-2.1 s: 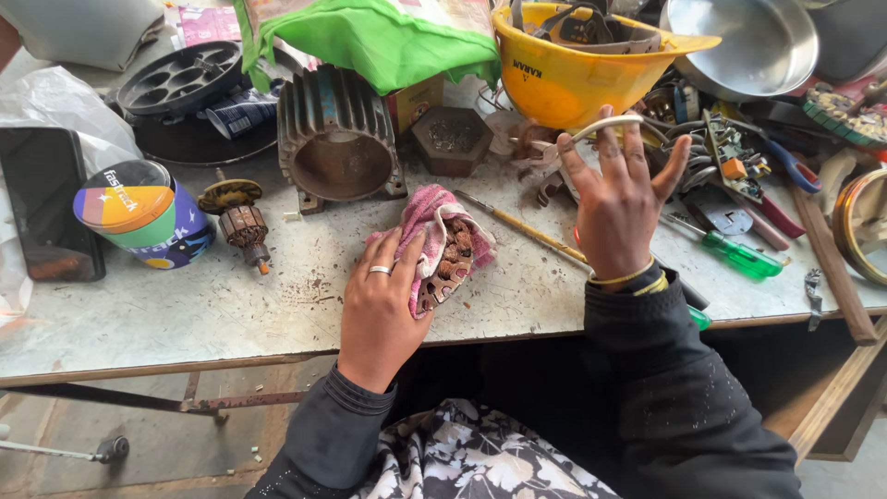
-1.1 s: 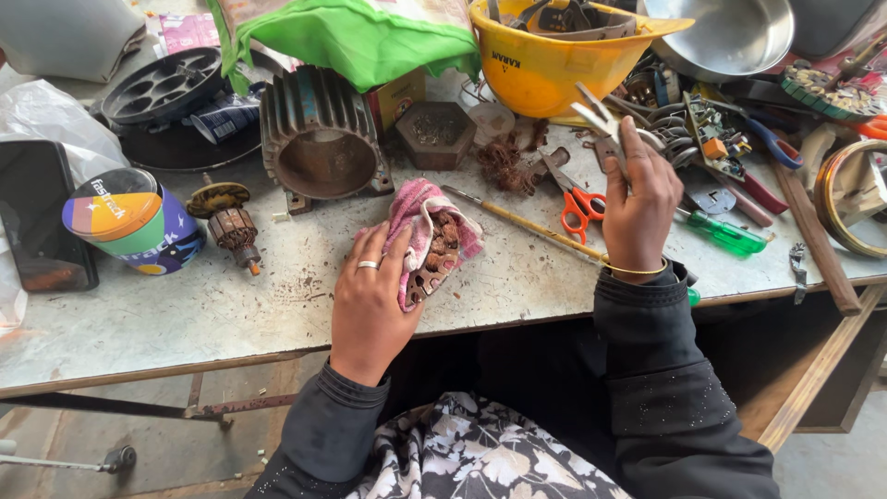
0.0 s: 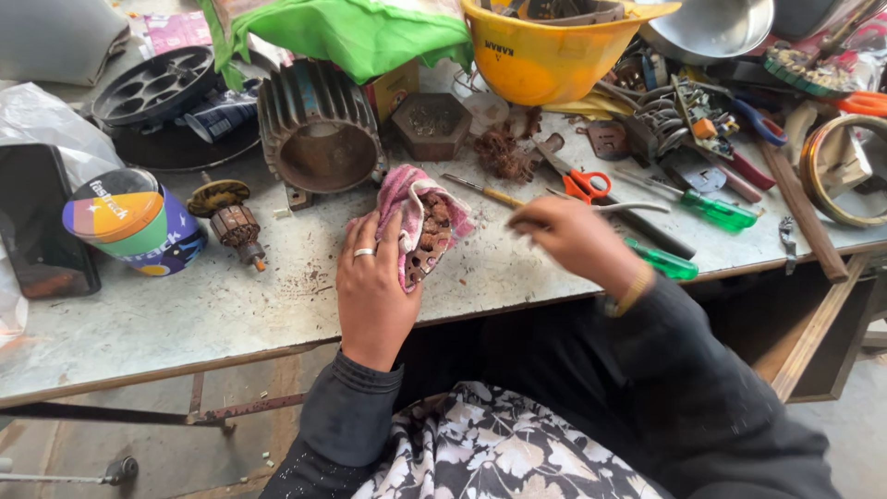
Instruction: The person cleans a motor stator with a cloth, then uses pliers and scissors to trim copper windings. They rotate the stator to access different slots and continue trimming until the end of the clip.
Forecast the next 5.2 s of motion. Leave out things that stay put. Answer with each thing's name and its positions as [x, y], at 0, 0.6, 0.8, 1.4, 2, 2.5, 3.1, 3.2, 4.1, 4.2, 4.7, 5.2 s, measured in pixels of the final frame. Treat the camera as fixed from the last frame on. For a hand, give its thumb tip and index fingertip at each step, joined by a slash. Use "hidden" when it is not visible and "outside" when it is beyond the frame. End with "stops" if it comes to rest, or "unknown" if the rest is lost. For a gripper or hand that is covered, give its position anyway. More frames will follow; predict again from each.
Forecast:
round motor stator with copper windings: [427, 238] [427, 243] [421, 245] [402, 233] [409, 230] [409, 234] [422, 233] [423, 232] [423, 258] [423, 259] [423, 261] [416, 251]
pink striped cloth: [405, 205] [405, 206] [399, 209] [387, 195] [391, 197] [394, 199] [401, 200] [400, 199] [414, 217] [414, 218] [417, 218] [411, 212]
small orange-handled scissors: [578, 180] [578, 180] [578, 180] [578, 180] [578, 180] [578, 180] [578, 180] [578, 180] [572, 166] [582, 160] [590, 208] [547, 289]
left hand: [420, 276]/[393, 211] [415, 281]/[393, 215] [410, 275]/[390, 210] [394, 270]/[374, 203] [397, 265]/[376, 202] [401, 266]/[382, 204] [410, 274]/[388, 210] [409, 274]/[388, 209] [404, 291]/[404, 222] [404, 293]/[406, 225] [405, 295]/[404, 227] [410, 281]/[395, 222]
right hand: [526, 231]/[512, 222] [454, 179]/[443, 166] [451, 181]/[437, 165] [534, 219]/[519, 195] [622, 311]/[647, 267] [563, 241]/[565, 229] [584, 225]/[599, 196] [571, 238]/[593, 198] [559, 169]/[565, 158] [573, 162]/[576, 151] [600, 194]/[594, 182] [551, 270]/[544, 246]

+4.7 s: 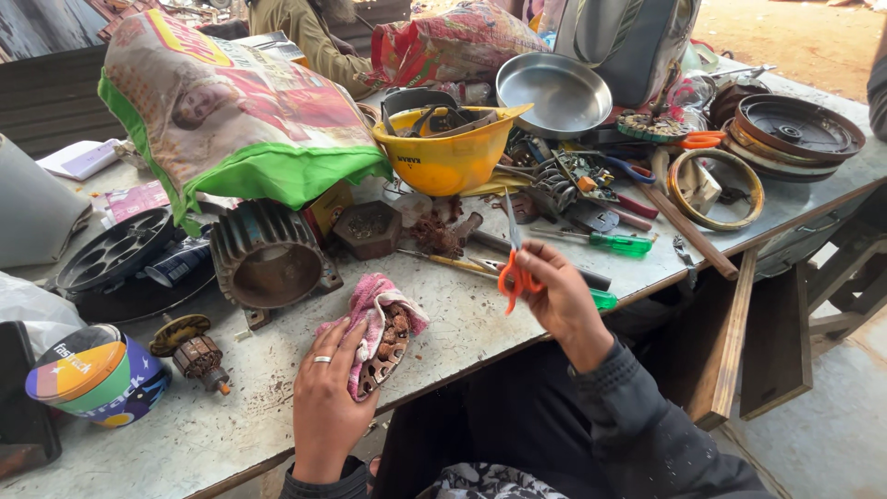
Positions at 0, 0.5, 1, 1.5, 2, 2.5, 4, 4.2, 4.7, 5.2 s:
round motor stator with copper windings: [385, 349] [377, 341] [392, 342] [400, 347] [399, 349] [392, 342] [341, 323] [350, 325] [398, 347] [395, 347]
small orange-handled scissors: [516, 266] [497, 344] [506, 366] [521, 356] [516, 341] [472, 349] [451, 276] [454, 287] [490, 288] [464, 331]
left hand: [376, 387]/[360, 322] [377, 372]/[351, 318] [386, 374]/[364, 317] [410, 379]/[376, 317] [423, 390]/[379, 320] [409, 377]/[367, 318] [358, 344]/[322, 313] [368, 349]/[337, 313] [420, 391]/[378, 326] [396, 353]/[375, 322]
right hand: [525, 252]/[518, 244] [501, 328]/[491, 309] [511, 373]/[494, 334] [531, 364]/[514, 327] [520, 353]/[504, 325] [492, 353]/[472, 339] [446, 248]/[433, 259] [455, 263]/[443, 275] [494, 296]/[480, 280] [475, 341]/[462, 317]

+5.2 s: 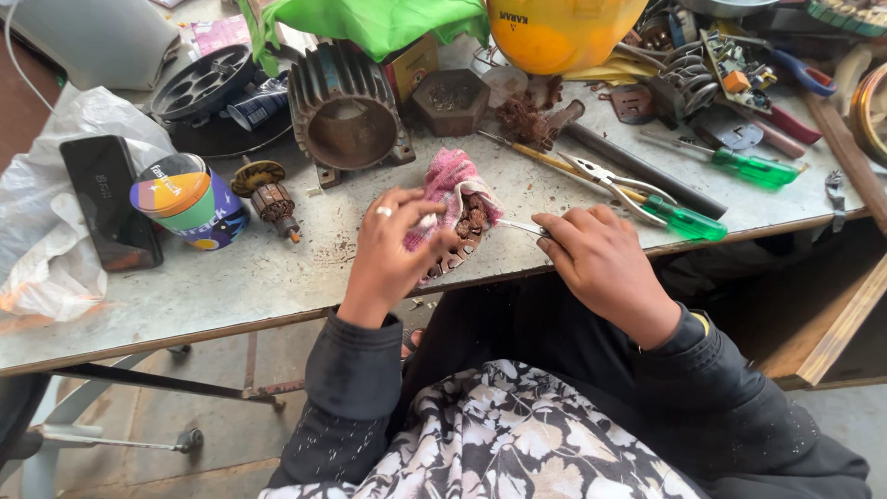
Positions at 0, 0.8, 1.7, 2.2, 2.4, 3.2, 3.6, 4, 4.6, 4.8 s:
round motor stator with copper windings: [459, 234] [384, 187] [440, 241] [404, 188] [392, 179] [368, 164] [361, 162] [377, 167] [358, 191] [373, 174]
pink striped cloth: [448, 191] [430, 195] [429, 197] [427, 204] [417, 202] [399, 208] [403, 204] [417, 206] [401, 229] [408, 223]
small orange-handled scissors: [538, 231] [595, 246] [554, 252] [512, 232] [500, 225] [442, 197] [475, 196] [499, 197] [535, 198] [535, 198]
left hand: [459, 240]/[442, 206] [380, 204]/[392, 163] [446, 269]/[431, 232] [402, 202]/[389, 167] [393, 185]/[359, 142] [373, 187]/[298, 142] [368, 184]/[305, 151] [388, 190]/[325, 144] [391, 203]/[332, 147] [398, 199]/[328, 143]
right hand: [544, 245]/[535, 218] [587, 253]/[586, 233] [563, 267]/[557, 243] [459, 229]/[446, 215] [456, 233]/[442, 215] [461, 233]/[453, 217] [489, 211]/[486, 193] [488, 198]/[484, 164] [374, 198]/[344, 170] [383, 187]/[367, 156]

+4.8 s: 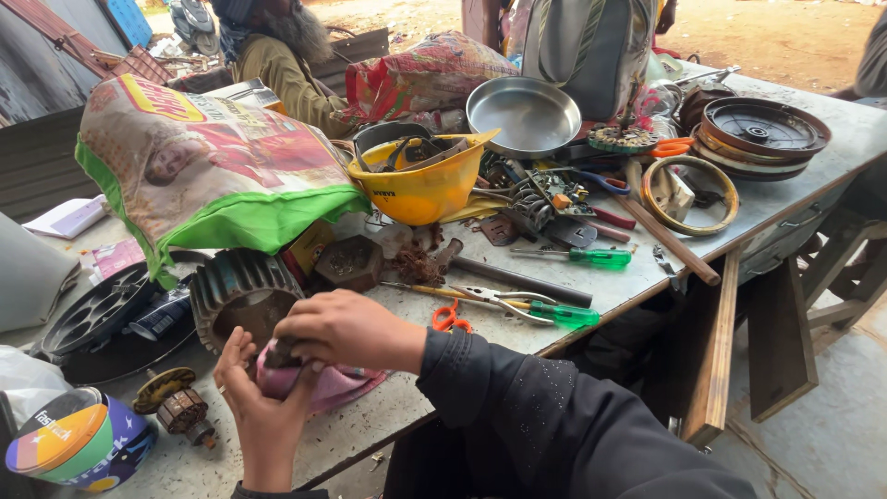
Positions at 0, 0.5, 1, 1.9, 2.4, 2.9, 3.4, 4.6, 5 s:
round motor stator with copper windings: [287, 349] [335, 304] [336, 309] [340, 290] [346, 289] [342, 309] [388, 335] [408, 354] [419, 360]
pink striped cloth: [333, 385] [329, 351] [310, 342] [340, 345] [350, 347] [362, 356] [369, 357] [363, 354] [385, 335]
small orange-handled scissors: [448, 319] [448, 319] [448, 319] [448, 319] [448, 319] [448, 319] [450, 325] [481, 358] [498, 362]
left hand: [319, 364]/[238, 332] [307, 362]/[278, 347] [345, 374]/[354, 347] [307, 366]/[268, 358] [301, 374]/[297, 360] [345, 362]/[299, 330] [365, 372]/[341, 351] [391, 412]/[369, 365] [418, 322]/[347, 297]
right hand: [299, 358]/[278, 334] [332, 314]/[323, 290] [337, 317]/[328, 291] [363, 276]/[358, 258] [370, 272]/[365, 258] [371, 293]/[361, 280] [432, 324]/[435, 299] [489, 372]/[485, 348] [509, 393]/[498, 348]

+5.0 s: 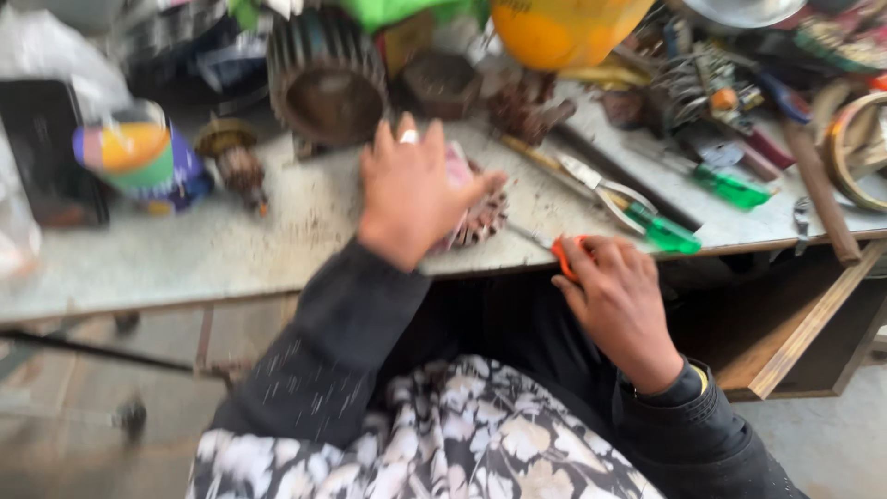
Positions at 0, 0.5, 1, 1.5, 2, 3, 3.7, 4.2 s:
round motor stator with copper windings: [480, 216] [474, 211] [468, 214] [474, 216] [482, 214] [476, 218] [475, 226] [475, 234]
pink striped cloth: [455, 177] [446, 183] [451, 200] [447, 208] [457, 206] [452, 205] [455, 212] [450, 221]
small orange-handled scissors: [557, 251] [565, 252] [572, 255] [526, 284] [528, 268] [516, 299] [513, 308] [495, 307]
left hand: [495, 177]/[429, 120] [494, 166]/[421, 118] [480, 144]/[426, 145] [480, 144]/[429, 152] [485, 144]/[451, 158] [493, 138]/[454, 170] [514, 163]/[454, 179] [511, 160]/[460, 195]
right hand: [555, 283]/[565, 237] [549, 283]/[574, 233] [570, 270]/[572, 229] [537, 314]/[517, 260] [544, 301]/[514, 254] [504, 307]/[503, 273] [506, 298]/[480, 306] [485, 315]/[482, 307]

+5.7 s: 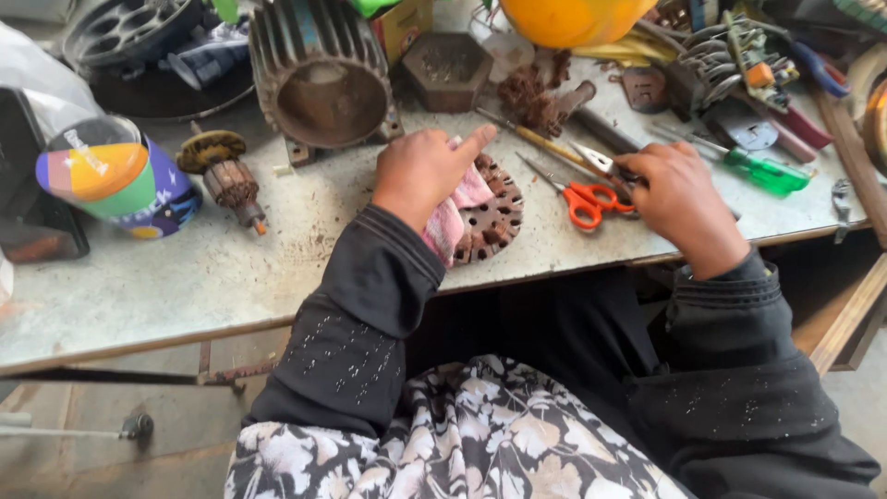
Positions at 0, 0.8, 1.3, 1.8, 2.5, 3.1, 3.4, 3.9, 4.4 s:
round motor stator with copper windings: [484, 215] [477, 209] [478, 212] [476, 211] [453, 208] stops
pink striped cloth: [456, 208] [447, 201] [445, 205] [443, 206] [424, 201] [422, 194] [423, 196] [415, 196] [415, 201]
silver long-nose pliers: [613, 169] [565, 249] [513, 292] [510, 297] [807, 270] outside [709, 259] outside hidden
left hand: [488, 138]/[448, 168] [483, 137]/[445, 163] [484, 137]/[444, 164] [484, 138]/[442, 165] [469, 134]/[440, 170] [464, 132]/[431, 153] [466, 131]/[431, 150] [466, 129]/[423, 141] [484, 118]/[452, 155]
right hand: [640, 185]/[619, 167] [557, 266]/[539, 229] [505, 340]/[517, 280] [503, 340]/[513, 279] [819, 237]/[765, 223] outside [708, 281]/[715, 246] outside unknown

